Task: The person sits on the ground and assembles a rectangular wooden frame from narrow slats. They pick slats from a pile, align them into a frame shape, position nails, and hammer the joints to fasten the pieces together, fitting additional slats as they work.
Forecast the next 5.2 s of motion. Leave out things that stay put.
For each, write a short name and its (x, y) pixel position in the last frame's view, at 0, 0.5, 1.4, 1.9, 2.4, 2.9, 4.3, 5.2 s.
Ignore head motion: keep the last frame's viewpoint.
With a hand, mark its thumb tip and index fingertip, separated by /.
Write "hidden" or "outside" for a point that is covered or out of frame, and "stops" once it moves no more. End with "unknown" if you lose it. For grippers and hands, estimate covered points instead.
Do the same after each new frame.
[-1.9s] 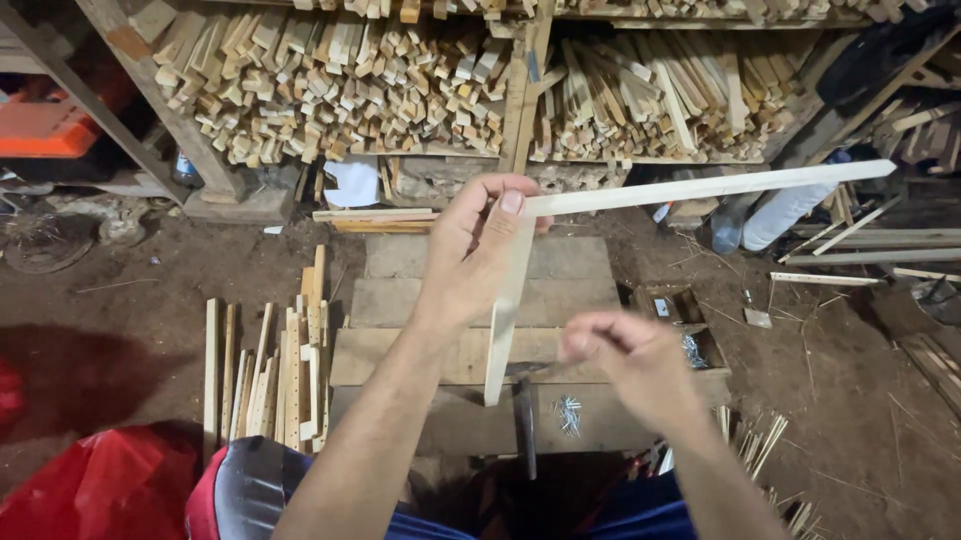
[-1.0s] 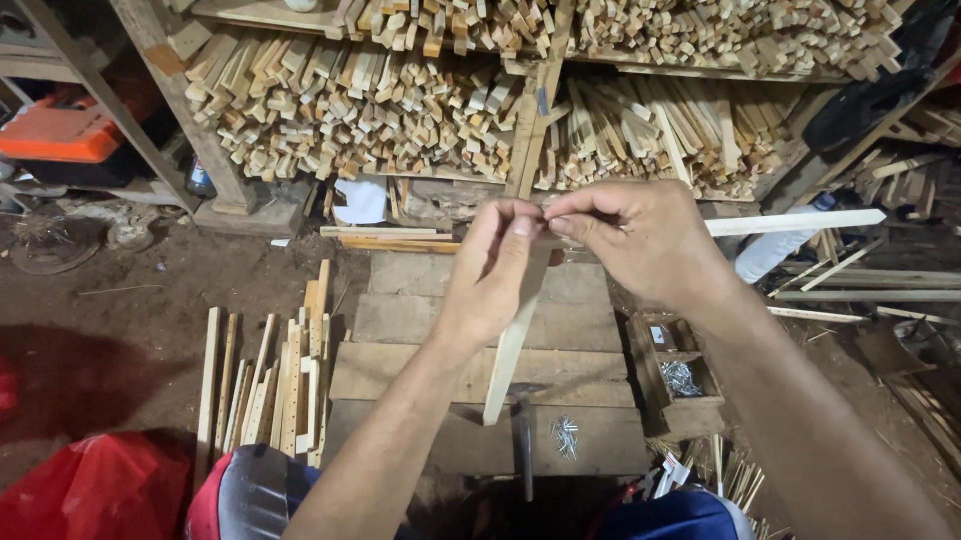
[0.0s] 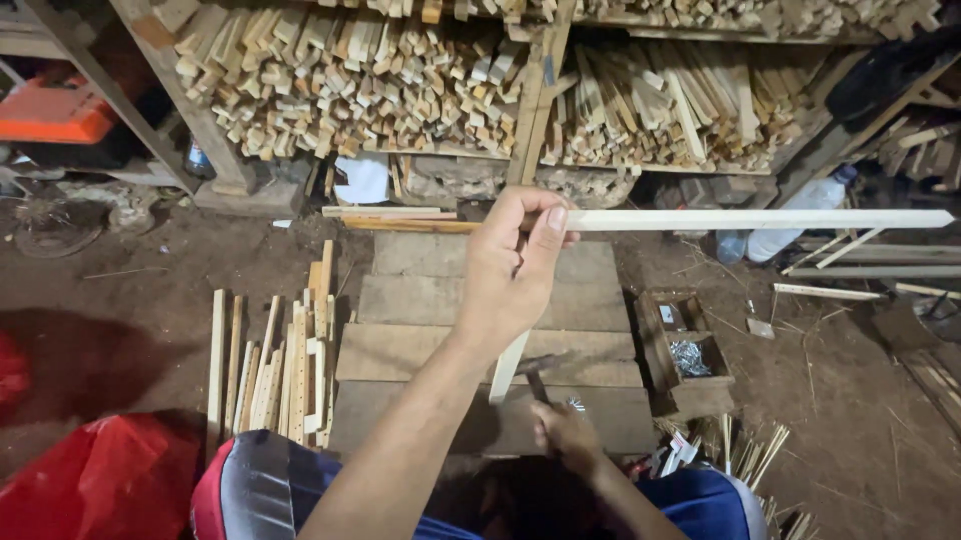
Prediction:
hammer: (539, 390) (680, 175) (673, 135) (625, 179) (683, 136) (626, 190) (526, 394) (526, 394)
L-shaped wooden frame: (514, 348) (512, 351) (512, 350) (514, 357) (510, 362) (512, 364) (425, 359) (423, 370)
left hand: (563, 217)/(567, 209) (560, 217)/(567, 213) (561, 220)/(570, 217) (564, 237)/(560, 234) (562, 241)/(560, 235) (568, 245)/(564, 241) (474, 360)/(471, 355) (485, 366)/(486, 371)
right hand: (538, 413)/(540, 428) (768, 307)/(735, 192) (758, 276)/(725, 154) (737, 274)/(701, 172) (750, 274)/(729, 155) (698, 296)/(675, 208) (551, 347)/(542, 350) (531, 338)/(529, 348)

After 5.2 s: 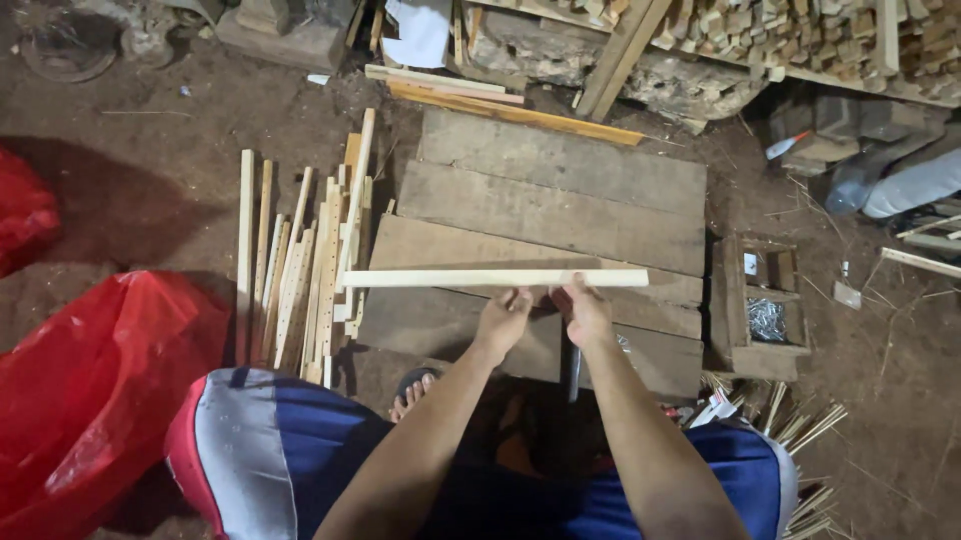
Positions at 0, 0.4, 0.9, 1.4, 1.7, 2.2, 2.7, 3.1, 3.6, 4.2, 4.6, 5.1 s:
long pale wooden slat: hidden hidden hidden hidden hidden hidden hidden hidden hidden (332, 186) (510, 174) (541, 215)
left hand: (527, 299)/(526, 303) (471, 288)/(467, 289) (308, 304)/(305, 300) (314, 326)/(303, 333) (318, 327)/(304, 341) (315, 323)/(314, 335) (291, 330)/(258, 326) (320, 336)/(316, 349) (308, 347)/(313, 352) (361, 227)/(351, 212) (524, 226)/(518, 225) (626, 332)/(617, 330)
right hand: (582, 273)/(575, 281) (493, 288)/(505, 288) (337, 320)/(338, 307) (294, 328)/(307, 312) (300, 327)/(317, 315) (294, 322)/(320, 314) (300, 331)/(313, 322) (323, 339)/(326, 332) (318, 341)/(325, 341) (404, 303)/(396, 311) (564, 321)/(554, 322) (659, 328)/(631, 335)

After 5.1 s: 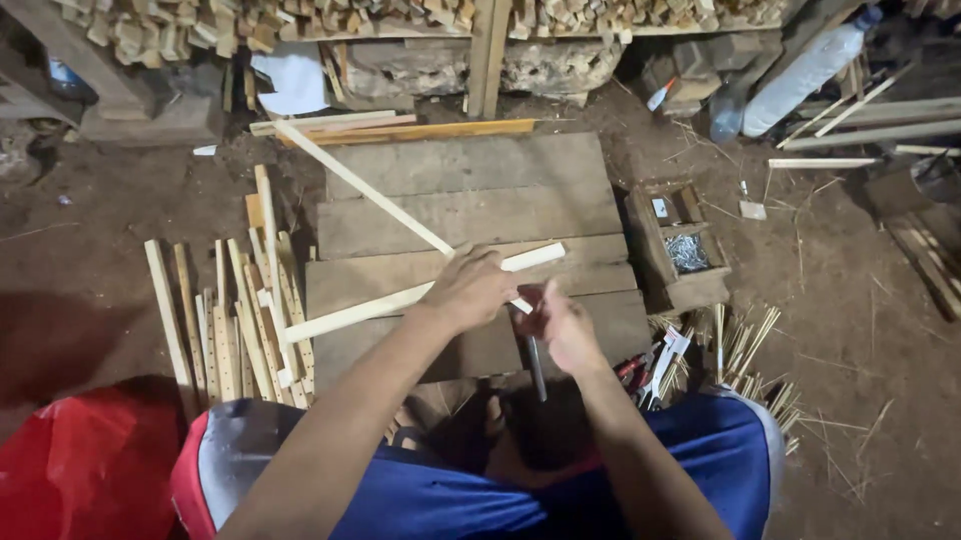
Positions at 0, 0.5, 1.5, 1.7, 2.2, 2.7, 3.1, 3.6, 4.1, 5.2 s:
L-shaped wooden frame: (390, 305) (369, 325) (493, 220) (510, 201) (503, 200) (509, 195) (547, 211) (543, 197) (550, 198) (545, 204)
long pale wooden slat: (402, 216) (347, 198) (254, 141) (269, 162) (245, 125) (250, 142) (361, 148) (350, 106) (345, 102) (323, 99)
left hand: (510, 292)/(505, 293) (495, 258)/(487, 263) (505, 98)/(494, 84) (533, 66)/(518, 44) (542, 95)/(533, 85) (539, 87)/(512, 94) (599, 78)/(590, 79) (601, 66)/(582, 84) (611, 87)/(590, 93) (596, 100)/(586, 97)
right hand: (546, 280)/(528, 294) (528, 249)/(545, 265) (568, 148)/(565, 129) (550, 151)/(546, 140) (526, 162)/(518, 152) (575, 159)/(565, 142) (579, 313)/(588, 322) (561, 333)/(564, 330) (594, 230)/(596, 219) (710, 18)/(698, 4)

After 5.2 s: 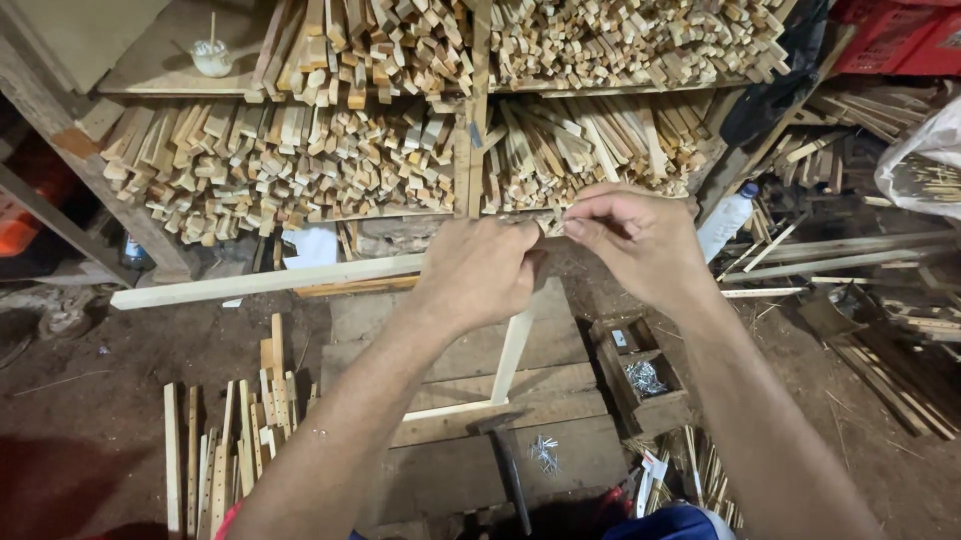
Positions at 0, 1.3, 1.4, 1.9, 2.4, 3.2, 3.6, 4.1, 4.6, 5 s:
hammer: (506, 461) (506, 461) (506, 461) (516, 444) (629, 213) (611, 200) (596, 227) (601, 223) (607, 212) (618, 187)
left hand: (521, 266)/(517, 264) (530, 245)/(539, 242) (529, 242)/(538, 245) (531, 234)/(536, 246) (521, 233)/(523, 234) (516, 233)/(517, 244) (518, 234)/(519, 243) (512, 241)/(501, 249) (505, 247)/(501, 254) (509, 248)/(505, 251)
right hand: (576, 223)/(568, 216) (575, 307)/(571, 298) (542, 381)/(539, 386) (522, 469)/(523, 480) (685, 312)/(661, 217) (670, 290)/(652, 201) (649, 298)/(632, 224) (650, 301)/(630, 223) (662, 291)/(646, 208) (677, 273)/(659, 182)

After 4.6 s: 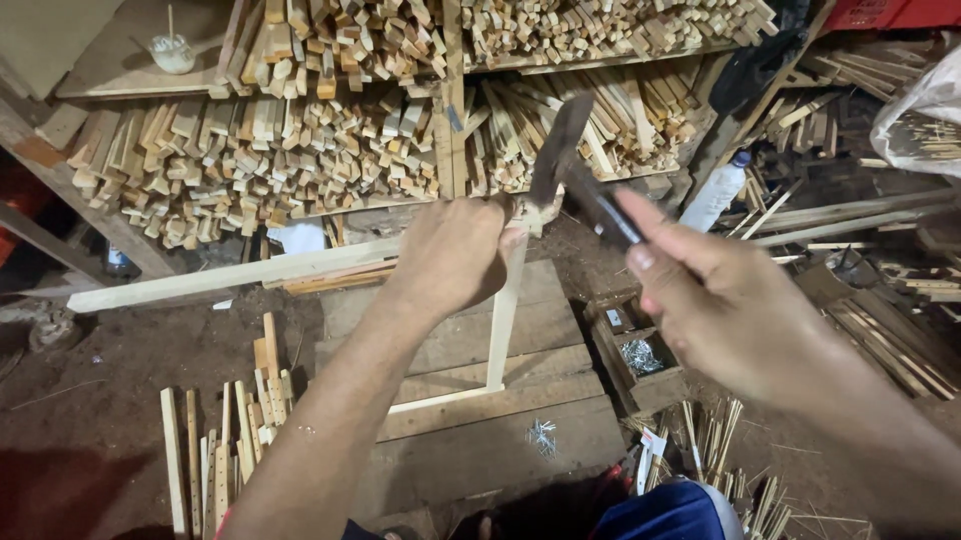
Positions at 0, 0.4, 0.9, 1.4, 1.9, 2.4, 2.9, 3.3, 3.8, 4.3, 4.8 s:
hammer: (586, 187) (593, 161) (614, 121) (568, 206) (588, 182) (607, 179) (621, 286) (515, 472) (500, 466) stops
long pale wooden slat: (312, 262) (313, 261) (308, 267) (314, 266) (311, 269) (311, 261) (314, 274) (336, 269) (320, 266) (315, 266) (312, 263)
left hand: (491, 230)/(488, 238) (495, 232)/(491, 235) (506, 229)/(498, 231) (493, 236)/(493, 245) (477, 247)/(485, 253) (492, 242)/(492, 237) (499, 246)/(506, 245) (491, 237)/(490, 235) (498, 234)/(486, 227) (497, 230)/(491, 230) (503, 240)/(508, 204)
right hand: (648, 268)/(629, 182) (662, 248)/(640, 154) (665, 244)/(651, 136) (638, 277)/(613, 194) (631, 273)/(615, 189) (658, 288)/(651, 201) (644, 337)/(636, 302) (524, 477)/(523, 480) (544, 450)/(561, 440) (556, 434)/(560, 435) (582, 276)/(582, 266)

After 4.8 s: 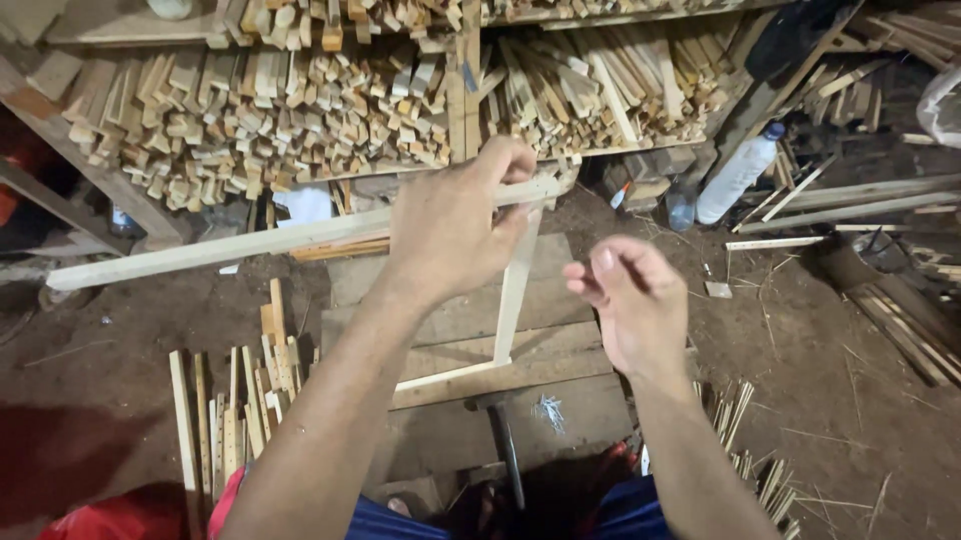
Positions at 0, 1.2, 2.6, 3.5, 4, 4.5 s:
hammer: (503, 438) (510, 414) (666, 61) (580, 171) (621, 227) (528, 406)
L-shaped wooden frame: (514, 293) (517, 284) (507, 293) (511, 297) (506, 311) (506, 299)
long pale wooden slat: (312, 234) (318, 228) (308, 231) (316, 235) (311, 237) (305, 212)
left hand: (518, 213)/(525, 174) (514, 173)/(512, 180) (521, 199)/(513, 155) (494, 212)/(497, 177) (522, 196)/(519, 198) (516, 205)/(517, 177)
right hand: (600, 254)/(601, 244) (519, 444)/(518, 452) (706, 220)/(710, 81) (646, 257)/(626, 170) (641, 283)/(646, 229) (532, 426)/(537, 410)

